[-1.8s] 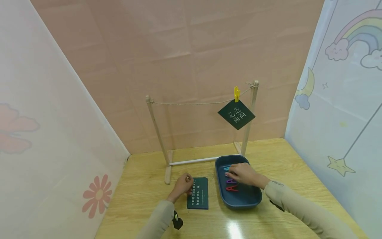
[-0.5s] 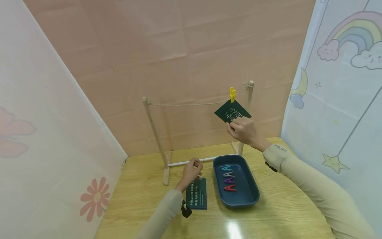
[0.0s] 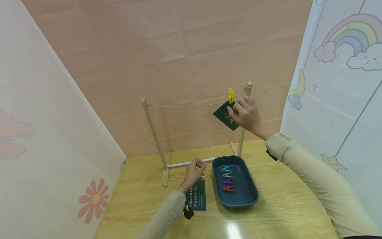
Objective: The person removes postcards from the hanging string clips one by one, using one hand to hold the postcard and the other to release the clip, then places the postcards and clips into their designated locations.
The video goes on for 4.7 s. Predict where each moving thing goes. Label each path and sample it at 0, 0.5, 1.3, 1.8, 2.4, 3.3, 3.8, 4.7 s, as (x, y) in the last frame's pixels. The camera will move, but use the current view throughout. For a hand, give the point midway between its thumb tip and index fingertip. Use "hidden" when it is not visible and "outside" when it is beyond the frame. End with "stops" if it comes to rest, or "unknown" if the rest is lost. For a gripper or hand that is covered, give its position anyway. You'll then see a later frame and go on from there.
left hand: (209, 166) (208, 168) (212, 164) (219, 147) (225, 133) (231, 128) stops
right hand: (236, 108) (233, 89) (230, 90) (232, 90) (232, 89) (235, 90) (235, 91) (239, 87)

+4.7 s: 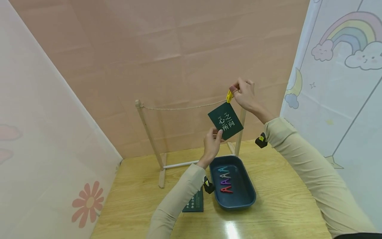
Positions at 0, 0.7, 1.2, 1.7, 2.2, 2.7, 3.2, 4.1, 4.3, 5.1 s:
dark green postcard with four large white characters: (226, 121) (224, 121) (222, 121) (222, 121) (220, 121) (220, 122) (219, 123) (214, 126) (214, 128) (211, 133)
yellow clothespin: (230, 96) (230, 95) (229, 92) (226, 95) (226, 94) (227, 94) (226, 98) (226, 106) (225, 107) (223, 118)
left hand: (226, 131) (224, 131) (222, 131) (221, 132) (220, 132) (220, 132) (219, 132) (215, 136) (214, 137) (210, 142)
right hand: (235, 87) (237, 86) (238, 85) (233, 88) (233, 86) (231, 87) (230, 93) (227, 107) (227, 109) (227, 119)

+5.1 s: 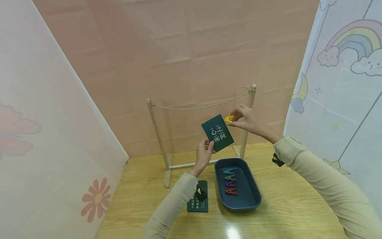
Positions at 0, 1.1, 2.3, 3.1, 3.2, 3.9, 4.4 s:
dark green postcard with four large white characters: (217, 133) (214, 140) (210, 149) (207, 158) (207, 159) (203, 165) (200, 171)
yellow clothespin: (230, 119) (231, 128) (227, 145) (225, 159) (224, 160) (228, 174) (228, 182)
left hand: (217, 142) (213, 150) (208, 158) (204, 167) (203, 168) (200, 174) (197, 180)
right hand: (234, 121) (239, 130) (232, 148) (230, 162) (229, 164) (233, 178) (233, 186)

